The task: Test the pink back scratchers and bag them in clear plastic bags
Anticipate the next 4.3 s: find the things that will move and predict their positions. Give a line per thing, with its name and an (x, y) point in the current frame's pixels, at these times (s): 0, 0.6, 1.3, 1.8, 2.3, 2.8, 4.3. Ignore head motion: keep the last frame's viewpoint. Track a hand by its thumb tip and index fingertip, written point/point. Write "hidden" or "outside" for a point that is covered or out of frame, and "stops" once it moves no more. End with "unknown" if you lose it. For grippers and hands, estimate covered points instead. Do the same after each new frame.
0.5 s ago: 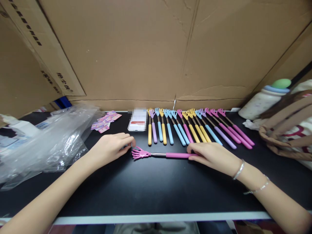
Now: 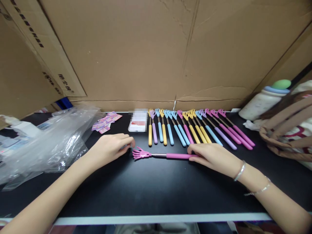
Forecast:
pink back scratcher: (167, 156) (167, 156) (170, 161) (238, 102) (242, 115) (246, 125) (243, 124)
left hand: (126, 144)/(130, 147) (128, 146)/(131, 149) (128, 147)/(132, 150) (130, 147)/(131, 151) (130, 147)/(132, 151) (131, 147)/(132, 151) (174, 168)/(171, 167)
right hand: (189, 156)/(192, 156) (190, 156)/(191, 156) (188, 152)/(186, 153) (244, 118)/(247, 116) unknown

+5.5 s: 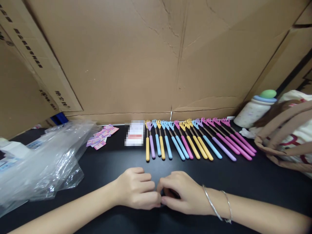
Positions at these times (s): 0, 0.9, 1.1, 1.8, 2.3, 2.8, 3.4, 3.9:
left hand: (161, 200)/(151, 196) (158, 199)/(151, 200) (158, 198)/(153, 199) (162, 198)/(155, 194) (160, 196)/(154, 197) (160, 196)/(154, 198) (160, 198)/(157, 199) (161, 196)/(158, 198)
right hand: (164, 199)/(161, 199) (165, 202)/(163, 201) (165, 200)/(165, 201) stops

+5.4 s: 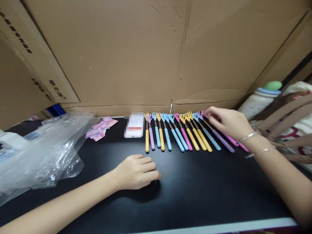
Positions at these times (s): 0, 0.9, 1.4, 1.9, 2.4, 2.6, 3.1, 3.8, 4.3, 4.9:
pink back scratcher: hidden (235, 127) (213, 126) (202, 127) (196, 129) stops
bunch of colorful back scratchers: (188, 131) (189, 132) (184, 132) (176, 133) (172, 134) stops
left hand: (153, 170)/(156, 175) (151, 169)/(157, 174) (150, 168)/(158, 173) (150, 168)/(159, 174) (152, 169)/(160, 174) (151, 169)/(159, 174) (152, 169)/(157, 174) (152, 170)/(158, 176) (153, 171)/(157, 175) (72, 122)/(66, 113)
right hand: (209, 117)/(206, 117) (218, 123)/(218, 119) (198, 123)/(200, 118) (185, 123)/(188, 118) (180, 124)/(182, 119) (180, 123)/(181, 118) (196, 121)/(193, 116) (195, 123)/(193, 119) stops

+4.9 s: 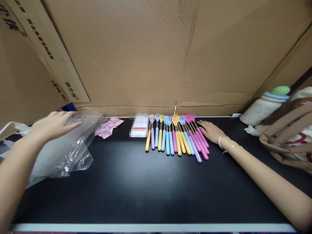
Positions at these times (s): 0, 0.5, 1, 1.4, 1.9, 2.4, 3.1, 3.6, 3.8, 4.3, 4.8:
clear plastic bag: (63, 133) (51, 125) (91, 122) (129, 119) (146, 128) (145, 134) (159, 135) (164, 132) (164, 132) (164, 130) (164, 114)
left hand: (85, 120)/(80, 112) (64, 119)/(59, 116) unknown
right hand: (199, 127)/(197, 122) (199, 127)/(196, 122) (201, 127)/(199, 122) (194, 126)/(190, 117) (169, 166)/(161, 142) (172, 155)/(169, 149) (182, 145)/(179, 139) (189, 139)/(186, 132) (190, 141)/(185, 133) (194, 134)/(190, 127) (204, 121)/(200, 120)

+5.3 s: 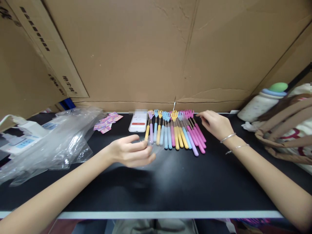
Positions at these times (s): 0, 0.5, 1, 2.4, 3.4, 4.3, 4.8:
pink back scratcher: (197, 126) (197, 126) (197, 126) (216, 123) (212, 191) (198, 180) (195, 177)
clear plastic bag: (168, 133) (159, 122) (167, 129) (163, 136) (157, 132) (158, 135) (159, 135)
left hand: (148, 152)/(151, 156) (144, 134)/(148, 133) (162, 150)/(163, 147) (161, 154)/(168, 150) (157, 147)/(161, 148) (160, 148)/(165, 147) (164, 154)/(173, 151)
right hand: (203, 117)/(197, 117) (202, 121)/(198, 122) (198, 126)/(198, 126) (218, 125)/(217, 123) (234, 199)/(222, 192) (218, 194)/(208, 183) (218, 195)/(205, 178)

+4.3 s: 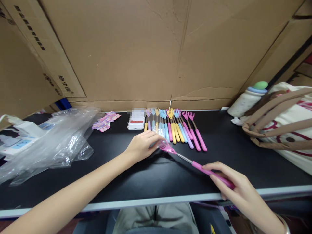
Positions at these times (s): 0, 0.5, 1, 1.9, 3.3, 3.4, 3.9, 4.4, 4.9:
pink back scratcher: (193, 163) (191, 160) (179, 154) (165, 159) (160, 130) stops
left hand: (159, 141)/(164, 141) (163, 147)/(171, 144) (163, 146)/(171, 143) (163, 149)/(171, 147) (163, 148)/(170, 153) (163, 149)/(170, 153) (160, 148)/(170, 147) (162, 146)/(164, 144) (163, 145)/(164, 144)
right hand: (211, 178)/(203, 170) (211, 178)/(200, 165) (192, 171)/(182, 165) (177, 204)/(167, 169) (162, 151)/(163, 145) (162, 151)/(164, 147) (163, 147)/(166, 142) (162, 149)/(166, 145) (167, 144)/(165, 144)

